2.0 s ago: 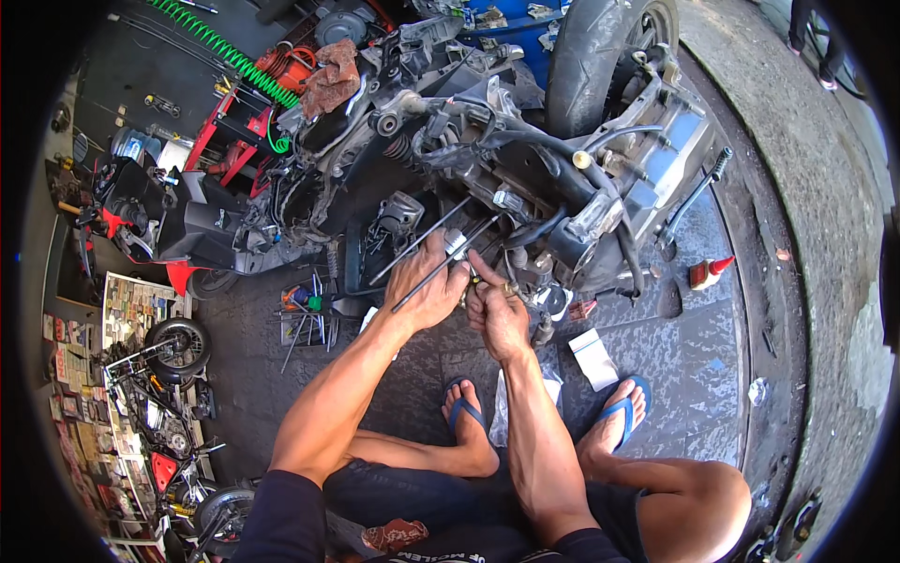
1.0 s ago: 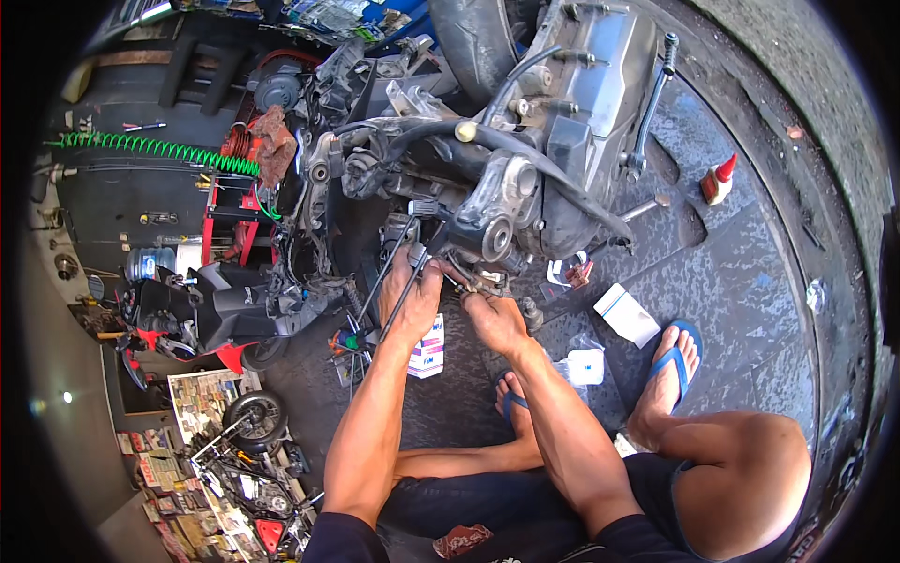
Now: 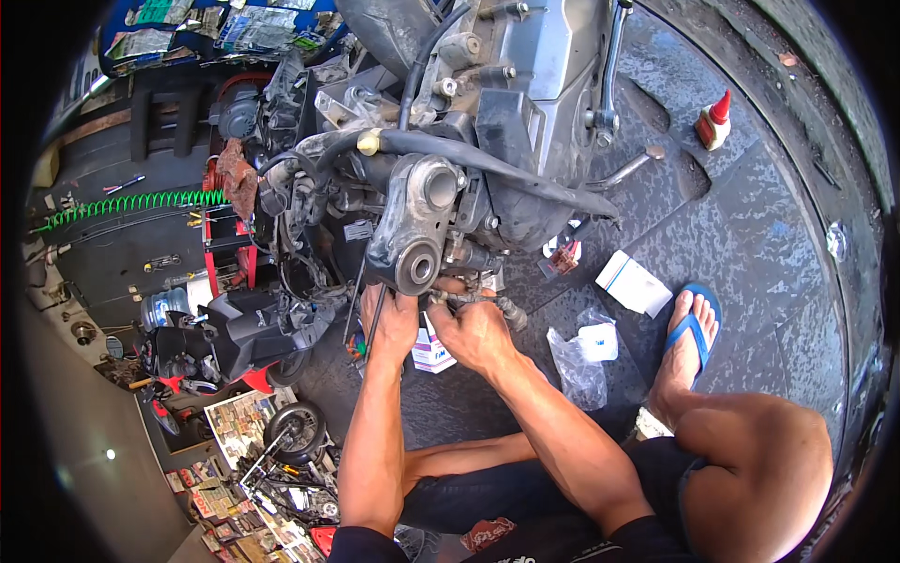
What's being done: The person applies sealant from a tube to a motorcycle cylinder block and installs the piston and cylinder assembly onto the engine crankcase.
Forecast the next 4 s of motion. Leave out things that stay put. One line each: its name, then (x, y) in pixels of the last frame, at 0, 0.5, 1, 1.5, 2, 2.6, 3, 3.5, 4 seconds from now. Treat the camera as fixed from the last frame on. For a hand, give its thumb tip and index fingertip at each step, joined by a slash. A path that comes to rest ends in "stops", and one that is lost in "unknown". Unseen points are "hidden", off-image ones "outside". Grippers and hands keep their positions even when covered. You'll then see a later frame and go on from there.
right hand: (437, 303)/(431, 285) (433, 300)/(425, 283) (438, 294)/(431, 276) (457, 284)/(458, 277) (457, 268)/(452, 268) (447, 275)/(449, 267) (442, 277)/(448, 262) (447, 271)/(446, 265) (440, 266)/(438, 267)

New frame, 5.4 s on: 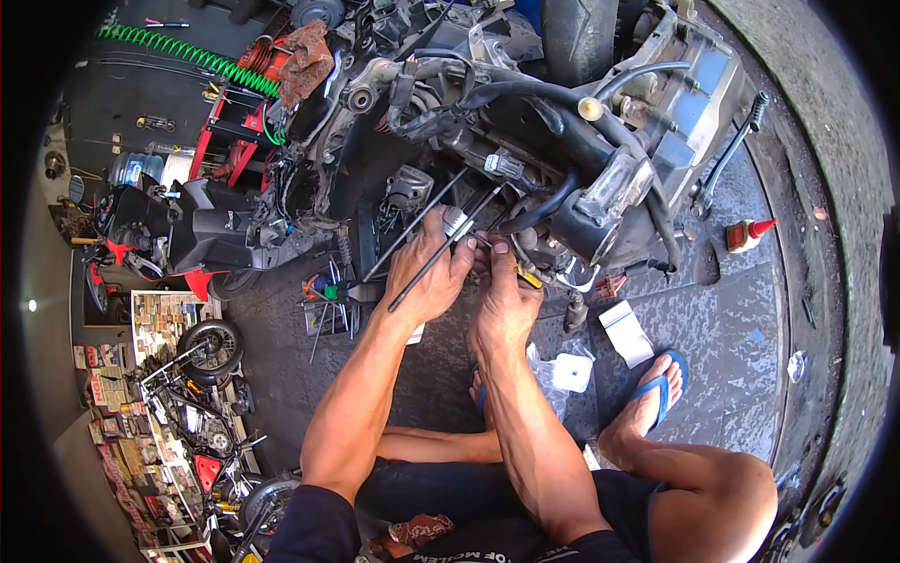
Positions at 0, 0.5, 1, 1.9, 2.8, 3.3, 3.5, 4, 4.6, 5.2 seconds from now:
right hand: (501, 245)/(491, 237) (497, 250)/(493, 239) (497, 253)/(497, 239) (497, 253)/(493, 239) (506, 249)/(494, 241) (523, 259)/(517, 249) (525, 259)/(518, 246) (522, 258)/(516, 244) (510, 257)/(505, 241) (495, 257)/(496, 246)

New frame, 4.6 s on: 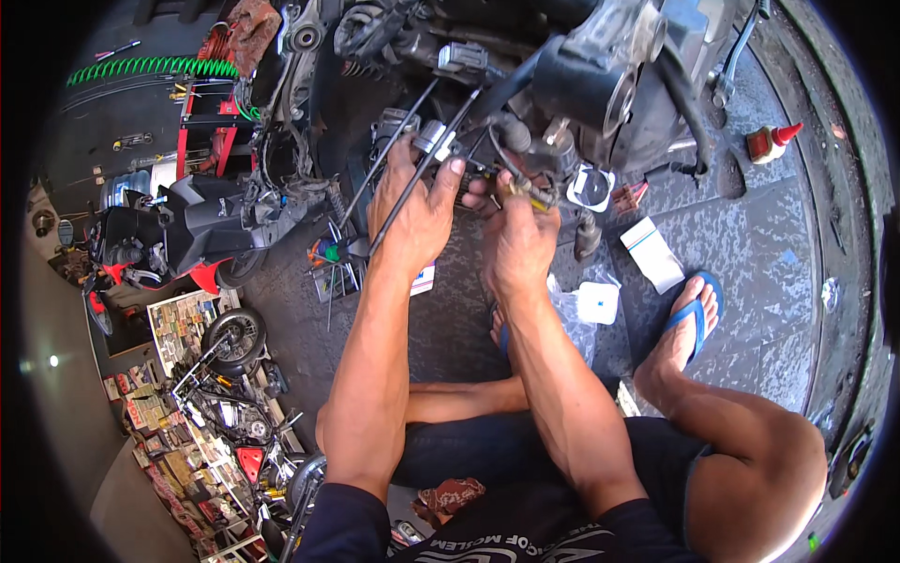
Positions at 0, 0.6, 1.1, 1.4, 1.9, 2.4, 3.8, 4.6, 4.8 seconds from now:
small yellow-handled screwdriver: (530, 198) (519, 199) (507, 181) (506, 182) (502, 181) (503, 182) (488, 209) (557, 285) (557, 288)
left hand: (458, 159)/(414, 139) (443, 157)/(427, 144) (431, 139)/(421, 139) (436, 140)/(424, 138) (434, 148)/(428, 124) (435, 148)/(441, 120) (437, 147)/(445, 111) (459, 157)/(474, 112) (453, 158)/(473, 111)
right hand: (506, 174)/(498, 158) (488, 177)/(489, 166) (478, 175)/(472, 161) (478, 174)/(474, 163) (482, 178)/(475, 170) (479, 175)/(470, 168) (501, 207)/(495, 186) (559, 286)/(568, 280) (563, 291)/(573, 286)

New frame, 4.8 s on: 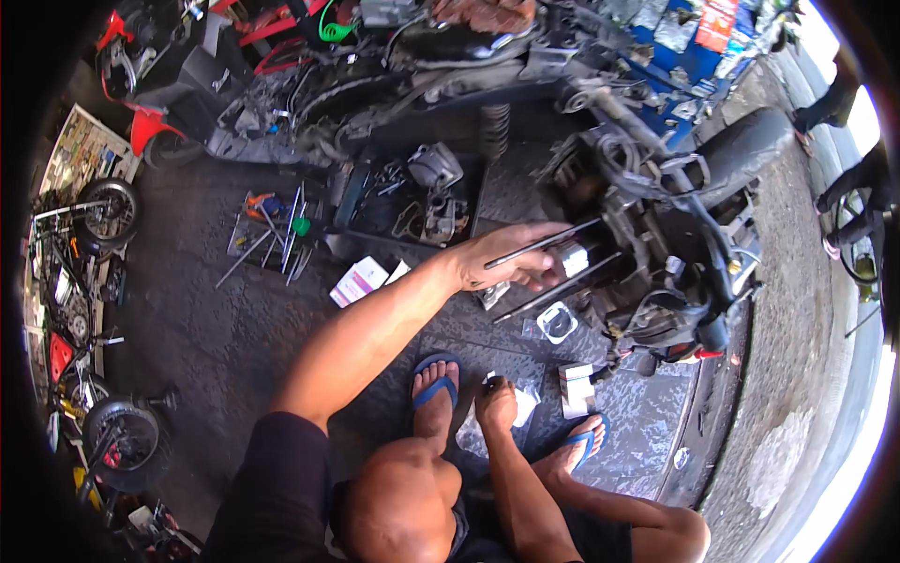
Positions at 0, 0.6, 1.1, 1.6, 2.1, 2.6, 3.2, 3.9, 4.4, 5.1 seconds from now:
small yellow-handled screwdriver: (491, 381) (485, 404) stops
finned metal cylinder block: (491, 293) (491, 293) (491, 293) (494, 275) (491, 278) (462, 332) (448, 349) (450, 387) (448, 361) (442, 356)
left hand: (549, 264)/(570, 238) (464, 293)/(452, 285) (469, 300)/(441, 282) (509, 298)/(468, 251) (498, 309)/(472, 251) (458, 366)/(424, 298) (389, 358)/(408, 302) (422, 352)/(463, 355) (419, 329)/(450, 322) (406, 326)/(442, 327)
right hand: (484, 385)/(491, 384) (535, 346)/(538, 352) (541, 365)/(543, 379) (619, 393)/(610, 403) (540, 380)/(540, 380) (522, 327)/(492, 330) (497, 341)/(472, 334) (464, 351)/(478, 349) (580, 378)/(575, 386) (521, 313)/(542, 291)

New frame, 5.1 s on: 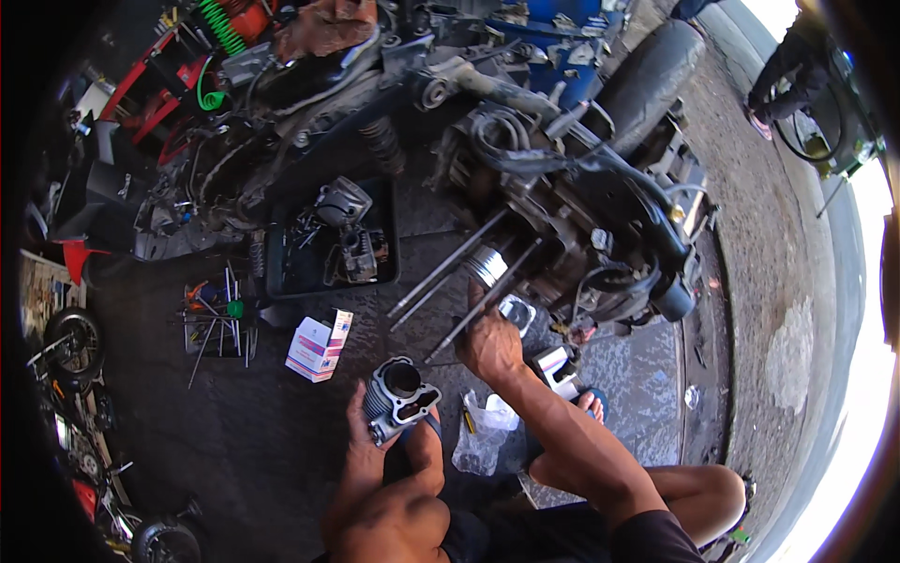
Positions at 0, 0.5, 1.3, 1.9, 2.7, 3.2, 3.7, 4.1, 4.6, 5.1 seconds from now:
finned metal cylinder block: (399, 397) (446, 349) (415, 341) stops
small grease jar: hidden hidden (193, 300) (206, 302) (314, 377) (344, 377) (317, 382) (323, 383) (369, 403) (374, 385)
blue jar lid: hidden hidden (191, 297) (207, 299) (322, 375) (345, 384) (339, 425) (334, 422) (368, 403) (375, 381)
left hand: (355, 379)/(391, 367) (436, 316)/(404, 328) (231, 312)/(234, 316) (213, 299)/(189, 307) (363, 400)/(315, 332) (333, 367)/(371, 360) (304, 378)/(353, 358) (304, 374)/(355, 359) (354, 390)/(388, 385) (371, 376)/(369, 381)
right hand: (460, 327)/(475, 297) (474, 369)/(480, 353) (486, 437)/(488, 434) (478, 534)/(487, 530) (351, 411)/(352, 358) (381, 405)/(374, 357) (374, 446)/(357, 380) (362, 433)/(354, 393) (390, 431)/(397, 366) (404, 411)/(406, 371)

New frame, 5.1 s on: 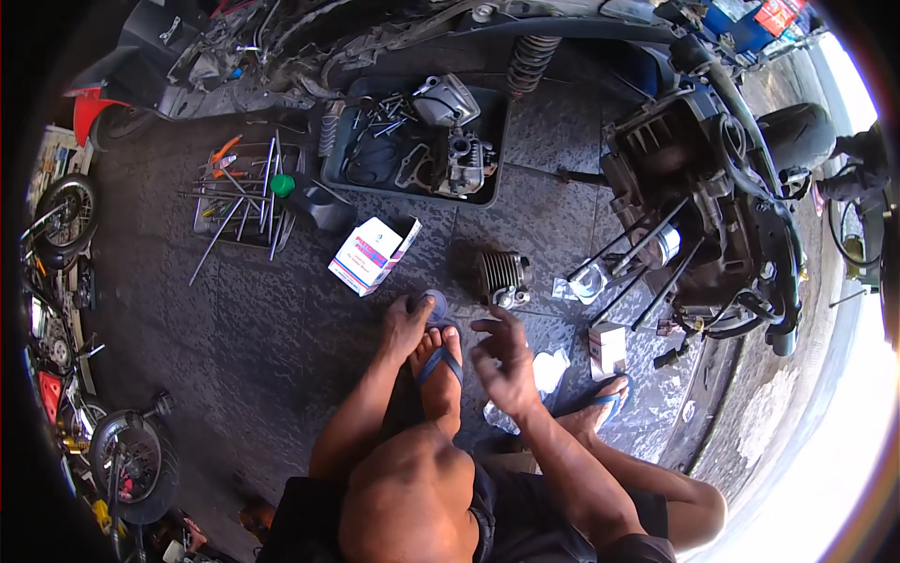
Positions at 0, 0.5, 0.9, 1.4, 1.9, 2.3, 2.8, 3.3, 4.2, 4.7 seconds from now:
finned metal cylinder block: (502, 279) (502, 273) (502, 276) (500, 299) (512, 302) (511, 300) (508, 298) (524, 289) (511, 406) (520, 390)
small grease jar: (429, 308) (405, 301) stops
blue jar lid: (432, 304) (405, 300) stops
left hand: (428, 298)/(417, 301) (522, 300)/(526, 241) (500, 306)/(489, 232) (502, 344)/(465, 253) (521, 343)/(474, 259) (514, 336)/(473, 259) (512, 335)/(473, 264) (517, 342)/(490, 280) (465, 462)/(506, 303) (492, 452)/(504, 289)
right hand: (477, 351)/(493, 308) (585, 336)/(578, 318) (571, 338)/(564, 314) (555, 336)/(537, 302) (531, 356)/(531, 315) (519, 371)/(517, 326) (493, 360)/(497, 312) (490, 334)/(516, 278) (606, 439)/(563, 367) (564, 471)/(561, 409)

